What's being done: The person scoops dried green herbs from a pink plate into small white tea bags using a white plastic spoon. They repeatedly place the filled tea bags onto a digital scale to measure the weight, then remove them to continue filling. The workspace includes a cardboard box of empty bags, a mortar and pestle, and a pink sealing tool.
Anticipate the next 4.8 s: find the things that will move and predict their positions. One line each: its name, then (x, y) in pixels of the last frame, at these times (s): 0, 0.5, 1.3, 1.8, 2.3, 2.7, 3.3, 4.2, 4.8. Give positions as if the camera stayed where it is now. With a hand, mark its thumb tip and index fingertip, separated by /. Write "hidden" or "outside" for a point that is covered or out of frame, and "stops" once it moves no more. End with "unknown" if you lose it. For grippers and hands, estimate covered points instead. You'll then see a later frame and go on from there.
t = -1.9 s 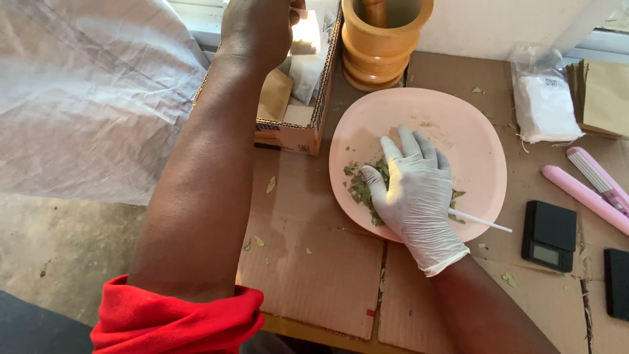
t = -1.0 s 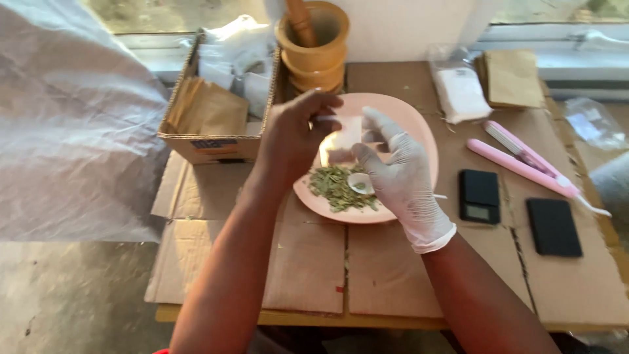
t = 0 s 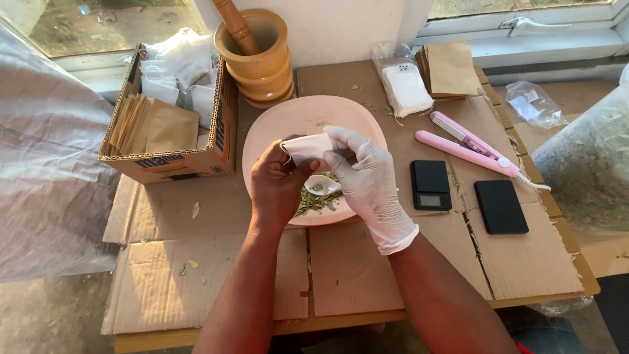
small white tea bag: (310, 150) (315, 144) (316, 147) (318, 150) (324, 155) (327, 155) (327, 155) (342, 164) (353, 166)
left hand: (319, 162)/(306, 140) (309, 152)/(304, 140) (303, 150)/(304, 143) (305, 152)/(306, 148) (310, 156)/(310, 151) (310, 156)/(312, 152) (312, 158)/(315, 156) (329, 162)/(331, 158) (334, 164)/(335, 160)
right hand: (328, 153)/(329, 132) (330, 148)/(330, 132) (336, 149)/(333, 137) (337, 151)/(332, 143) (371, 162)/(362, 148) (439, 215)/(445, 194) (440, 215)/(447, 198) (360, 164)/(356, 152) (371, 160)/(369, 153)

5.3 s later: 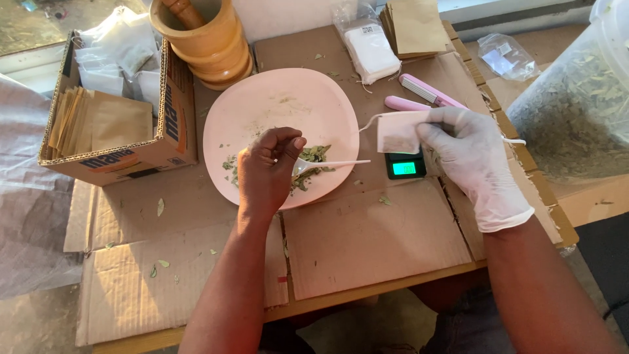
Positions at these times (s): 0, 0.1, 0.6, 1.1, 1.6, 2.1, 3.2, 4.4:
right hand: (408, 124)/(403, 114) (427, 129)/(425, 121) (415, 133)/(412, 123) (436, 125)/(432, 107) (441, 123)/(439, 107) stops

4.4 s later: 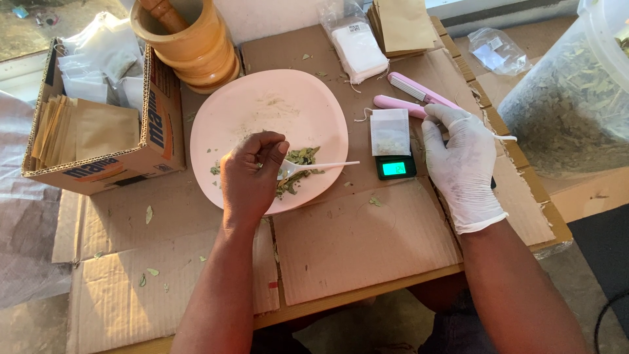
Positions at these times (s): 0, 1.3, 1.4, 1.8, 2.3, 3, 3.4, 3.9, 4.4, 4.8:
small white tea bag: (389, 132) (382, 133) (382, 133) (301, 121) (262, 141) (265, 144) (264, 142) (266, 142) (262, 143) (245, 143)
left hand: (284, 142)/(283, 138) (277, 141)/(278, 137) (276, 141)/(277, 137) (285, 149)/(265, 113) (261, 135)/(256, 133) (264, 139)/(261, 130) (263, 137)/(250, 140) (262, 136)/(255, 140) (252, 135)/(250, 140) (230, 131)/(233, 135)
right hand: (431, 122)/(425, 106) (388, 112)/(392, 88) (389, 111)/(391, 85) (316, 102)/(313, 76) (278, 128)/(278, 109) (262, 136)/(262, 123) (267, 134)/(271, 121) (268, 141)/(265, 125) (279, 126)/(273, 114) (313, 173)/(311, 167)

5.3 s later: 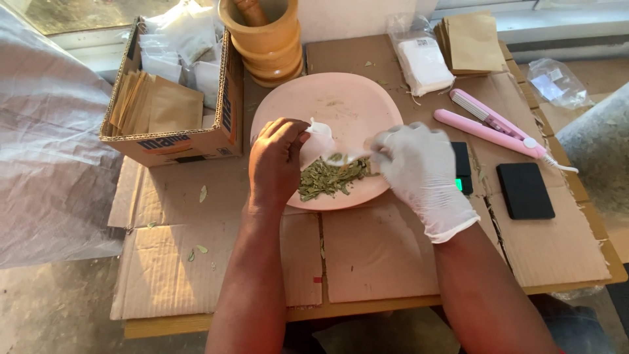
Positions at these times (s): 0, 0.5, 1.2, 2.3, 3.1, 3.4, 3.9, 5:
small white tea bag: (316, 142) (314, 143) (319, 147) (319, 150) (317, 139) (305, 127) (318, 139) (358, 173)
white plastic spoon: (358, 155) (365, 141) (372, 124) (329, 117) (359, 84) (356, 141) (350, 162) (350, 162)
left hand: (307, 131)/(309, 132) (304, 130)/(310, 132) (312, 133)/(315, 135) (308, 135)/(319, 132) (304, 132)/(302, 129) (292, 120)/(288, 125) (318, 132)/(305, 130) (358, 180)/(357, 160)
right hand: (375, 157)/(377, 155) (381, 147)/(377, 142) (400, 130)/(396, 124) (397, 79)/(375, 108) (390, 71)/(390, 83) (369, 143)/(369, 142) (330, 145)/(333, 107) (367, 180)/(366, 149)

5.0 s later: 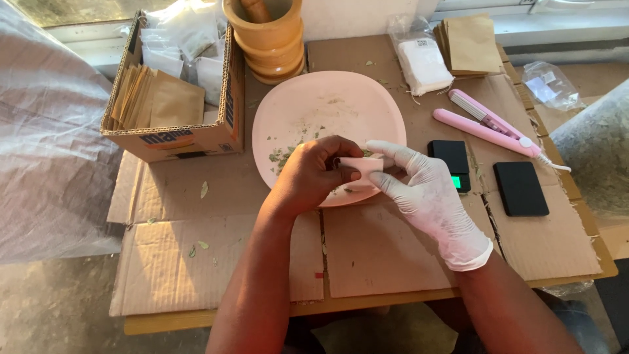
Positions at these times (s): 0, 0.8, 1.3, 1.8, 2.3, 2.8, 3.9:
small white tea bag: (361, 170) (460, 136) (467, 143) (455, 144) stops
left hand: (361, 177)/(359, 158) (345, 149)/(343, 128) (350, 151)/(345, 132) (352, 150)/(348, 133) stops
right hand: (369, 178)/(368, 147) (474, 131)/(479, 96) (461, 133)/(469, 90) (454, 139)/(460, 101) (462, 132)/(468, 100) (477, 123)/(480, 96) (481, 126)/(484, 98)

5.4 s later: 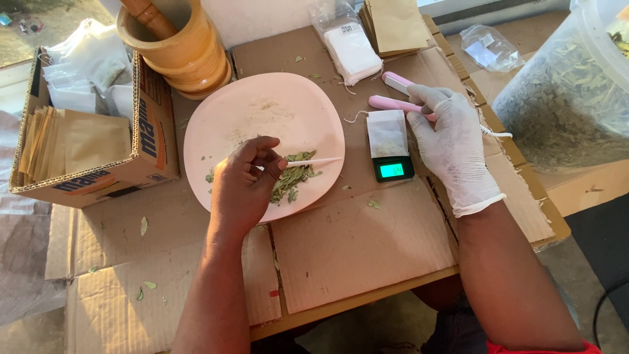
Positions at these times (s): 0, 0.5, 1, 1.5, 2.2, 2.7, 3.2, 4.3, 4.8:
small white tea bag: (387, 134) (387, 134) (387, 134) (385, 134) (385, 134) (294, 143) (207, 145) stops
white plastic spoon: (299, 163) (299, 163) (299, 163) (299, 163) (299, 163) (287, 165) (277, 166) (302, 162) (298, 163)
left hand: (283, 162)/(277, 145) (283, 161)/(277, 145) (281, 160)/(276, 144) (282, 162)/(275, 145) (282, 161)/(274, 144) (280, 167)/(255, 121) (223, 143)/(197, 133) (212, 140)/(199, 135) (213, 141)/(198, 137)
right hand: (406, 113)/(402, 86) (406, 115)/(403, 91) (405, 118)/(404, 96) (400, 117)/(401, 97) (391, 112)/(397, 84) (317, 129)/(310, 94) (293, 163)/(291, 149) (328, 147)/(327, 163) (311, 149)/(313, 163)

